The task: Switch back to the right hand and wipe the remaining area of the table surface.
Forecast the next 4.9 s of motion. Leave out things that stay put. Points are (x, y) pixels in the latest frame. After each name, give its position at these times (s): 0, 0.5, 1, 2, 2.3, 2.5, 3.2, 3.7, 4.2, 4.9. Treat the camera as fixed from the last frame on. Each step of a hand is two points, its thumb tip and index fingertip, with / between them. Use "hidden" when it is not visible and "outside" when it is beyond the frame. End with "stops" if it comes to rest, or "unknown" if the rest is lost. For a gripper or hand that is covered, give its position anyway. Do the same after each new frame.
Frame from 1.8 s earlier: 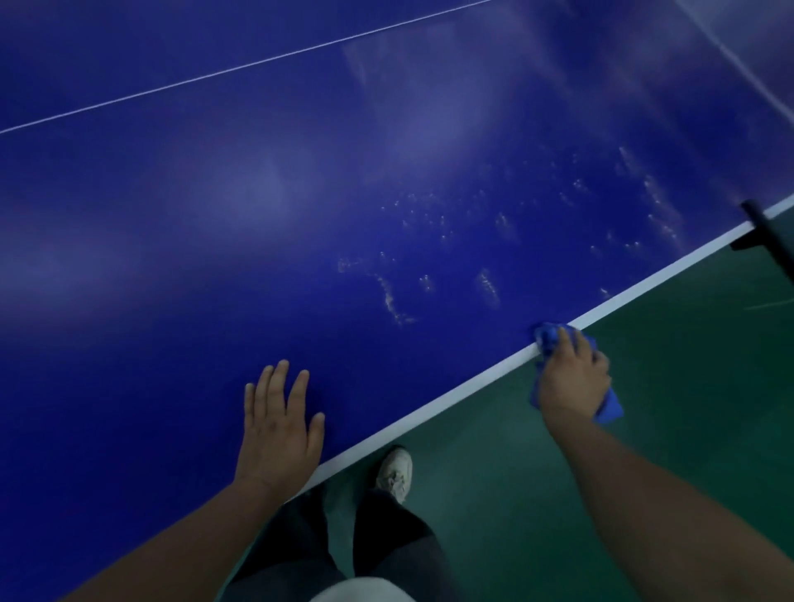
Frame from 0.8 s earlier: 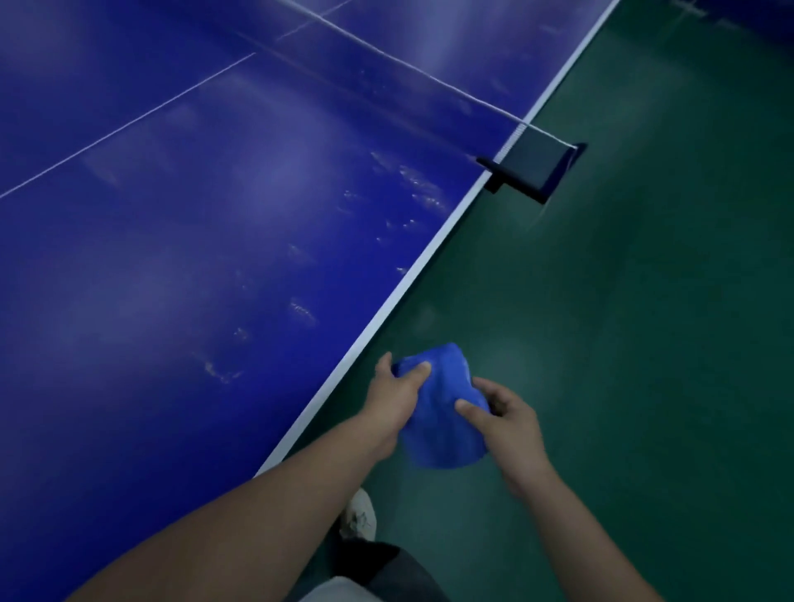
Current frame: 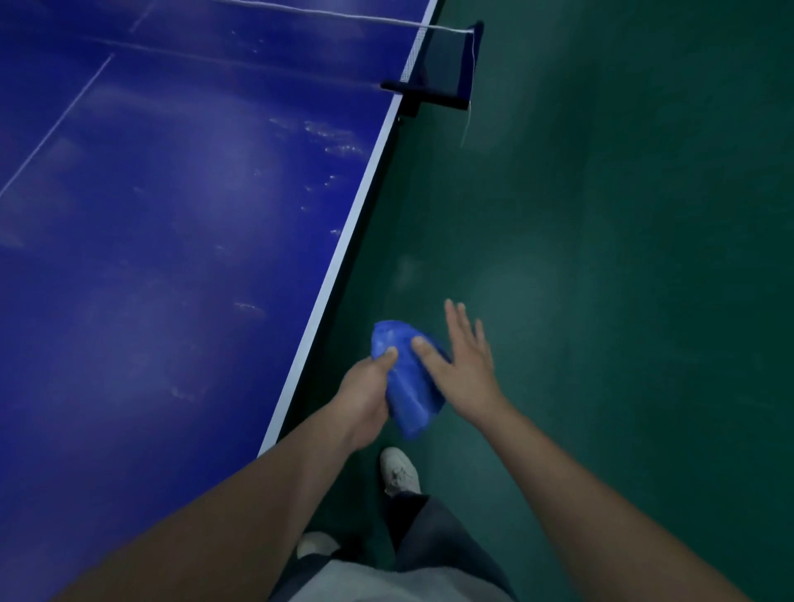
blue cloth: (408, 375) (449, 358) (451, 355) (305, 365) (214, 482) (212, 486) (170, 439) (133, 446) (120, 443) (98, 348)
left hand: (393, 350)/(409, 357) (434, 362)/(420, 328) (407, 338)/(383, 304) (251, 436)/(247, 417) (139, 558)/(129, 543) (124, 569)/(119, 552) (87, 516)/(47, 516) (92, 517)/(62, 511) (57, 505)/(24, 511) (84, 425)/(42, 436)
right hand: (420, 337)/(449, 310) (445, 344)/(433, 340) (458, 348)/(440, 313) (305, 350)/(291, 337) (227, 547)/(188, 522) (197, 549)/(197, 500) (159, 470)/(136, 449) (114, 481)/(100, 457) (97, 483)/(79, 459) (76, 376)/(69, 361)

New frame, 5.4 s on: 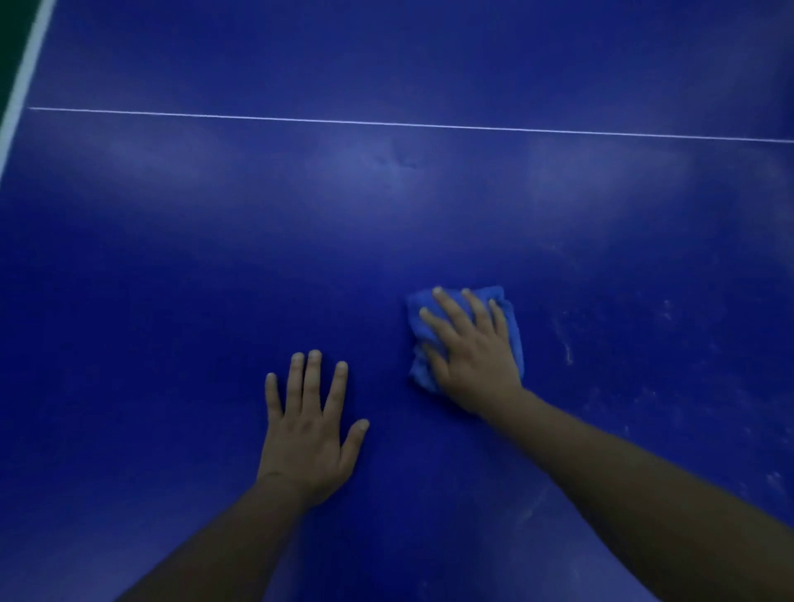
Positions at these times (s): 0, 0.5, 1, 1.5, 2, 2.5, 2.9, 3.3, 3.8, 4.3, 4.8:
blue cloth: (465, 340) (532, 237) (537, 204) (573, 195) (638, 183) (549, 200) (497, 283) (431, 360) (397, 306) (386, 433) (440, 446)
left hand: (360, 417)/(336, 365) (418, 258)/(392, 211) (415, 261)/(391, 219) (414, 263)/(389, 222) (415, 262)/(391, 221) (419, 255)/(395, 207) (413, 255)/(393, 209) (366, 297)/(347, 254) (308, 396)/(284, 344) (295, 422)/(286, 360) (293, 522)/(278, 445)
right hand: (427, 343)/(429, 314) (498, 219)/(515, 197) (512, 175)/(540, 160) (544, 166)/(579, 158) (612, 156)/(633, 144) (515, 195)/(512, 170) (473, 311)/(450, 282) (394, 393)/(373, 355) (350, 329)/(340, 292) (334, 444)/(339, 401) (385, 433)/(406, 391)

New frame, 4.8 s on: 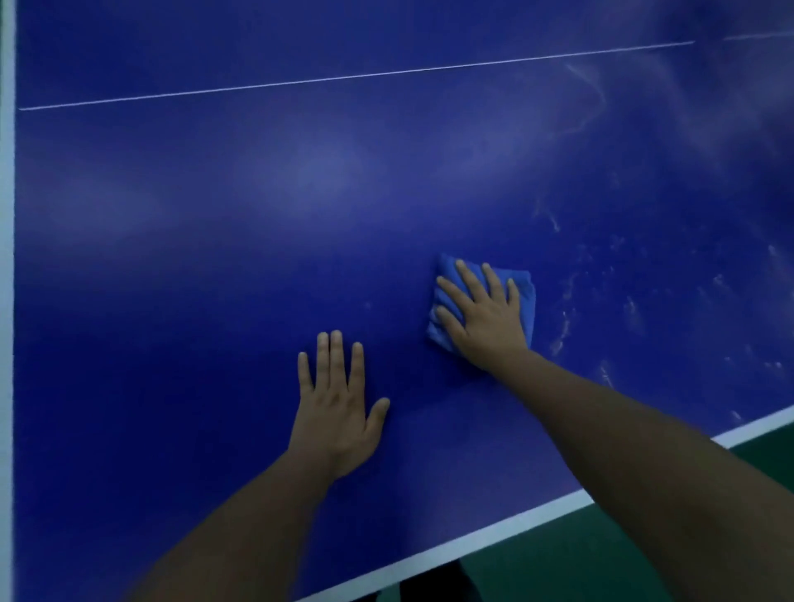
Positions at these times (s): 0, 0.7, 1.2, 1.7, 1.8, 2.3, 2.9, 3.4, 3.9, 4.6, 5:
blue cloth: (483, 307) (450, 319) (556, 416) (521, 452) (586, 418) (561, 427) (541, 377) (507, 339) (500, 299) (517, 191) (490, 205)
left hand: (384, 395)/(350, 344) (325, 401)/(299, 358) (400, 450)/(384, 399) (427, 449)/(403, 402) (449, 448)/(425, 400) (519, 432)/(471, 399) (490, 388)/(440, 354) (451, 303)/(421, 273) (447, 221)/(418, 189) (442, 227)/(419, 196) (440, 232)/(416, 203)
right hand: (438, 305)/(441, 280) (403, 320)/(406, 293) (511, 410)/(517, 381) (476, 458)/(477, 421) (542, 411)/(545, 377) (537, 457)/(515, 420) (512, 398)/(491, 367) (471, 352)/(461, 320) (462, 304)/(459, 276) (485, 184)/(487, 167) (457, 210)/(450, 193)

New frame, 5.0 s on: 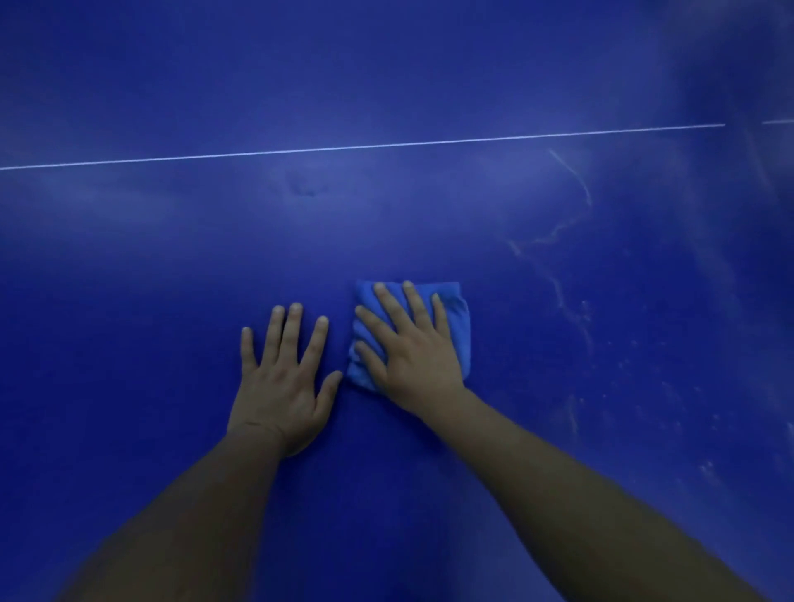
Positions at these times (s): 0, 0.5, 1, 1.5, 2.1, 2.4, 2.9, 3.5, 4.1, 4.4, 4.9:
blue cloth: (409, 335) (496, 237) (511, 180) (465, 236) (407, 424) (417, 380) (461, 419) (449, 549) outside outside outside
left hand: (335, 370)/(318, 322) (336, 367)/(318, 319) (334, 367)/(316, 319) (336, 365)/(318, 318) (276, 439)/(267, 386) (286, 477)/(276, 421) (300, 564)/(286, 496) outside outside outside outside
right hand: (362, 344)/(364, 311) (457, 226)/(466, 203) (480, 156)/(504, 141) (422, 249)/(420, 218) (383, 465)/(354, 433) (374, 399)/(362, 358) (408, 430)/(408, 379) (390, 572)/(385, 507) outside/(545, 572) outside outside

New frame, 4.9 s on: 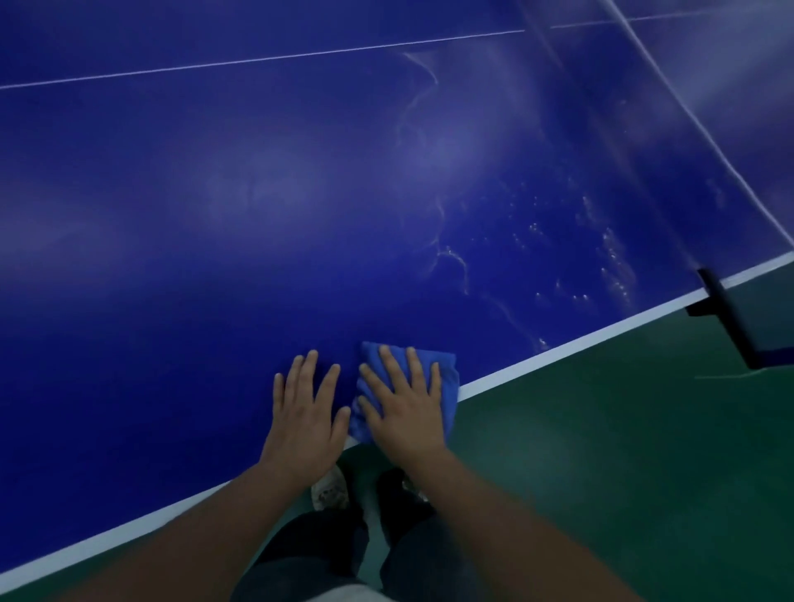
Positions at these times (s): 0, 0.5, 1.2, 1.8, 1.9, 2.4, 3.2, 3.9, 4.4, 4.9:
blue cloth: (404, 392) (561, 333) (484, 356) (447, 357) (430, 345) (419, 326) (377, 228) (393, 134) (389, 113) (375, 76)
left hand: (344, 404)/(329, 366) (394, 381)/(372, 347) (414, 367)/(378, 346) (373, 324)/(340, 301) (361, 312)/(330, 288) (345, 236)/(315, 202) (327, 225)/(312, 201) (328, 194)/(300, 179) (355, 156)/(324, 142) (381, 111)/(348, 92)
right hand: (363, 398)/(368, 371) (531, 321)/(534, 304) (457, 378)/(441, 353) (416, 378)/(400, 352) (397, 367)/(383, 342) (385, 346)/(374, 319) (341, 235)/(338, 216) (363, 134)/(362, 120) (359, 116)/(356, 104) (354, 82)/(341, 82)

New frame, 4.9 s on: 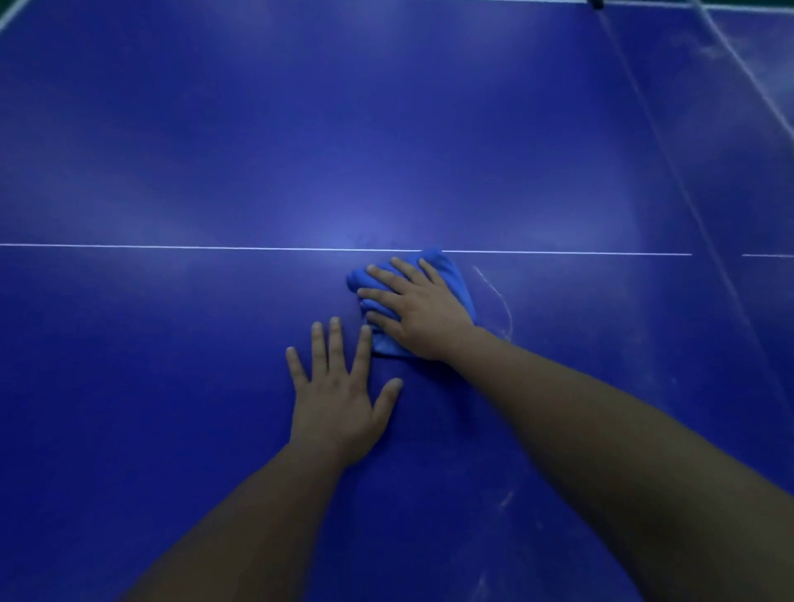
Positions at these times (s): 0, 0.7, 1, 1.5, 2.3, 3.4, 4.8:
blue cloth: (413, 302) (508, 272) (503, 314) (502, 292) (550, 258) (470, 428) outside
left hand: (393, 380)/(360, 327) (395, 378)/(362, 323) (393, 376)/(362, 323) (394, 379)/(364, 324) (397, 378)/(365, 324) (381, 383)/(359, 329) outside
right hand: (372, 314)/(366, 294) (487, 256)/(484, 247) (465, 322)/(455, 306) (461, 301)/(453, 278) (537, 224)/(557, 218) (427, 444)/(410, 413) outside

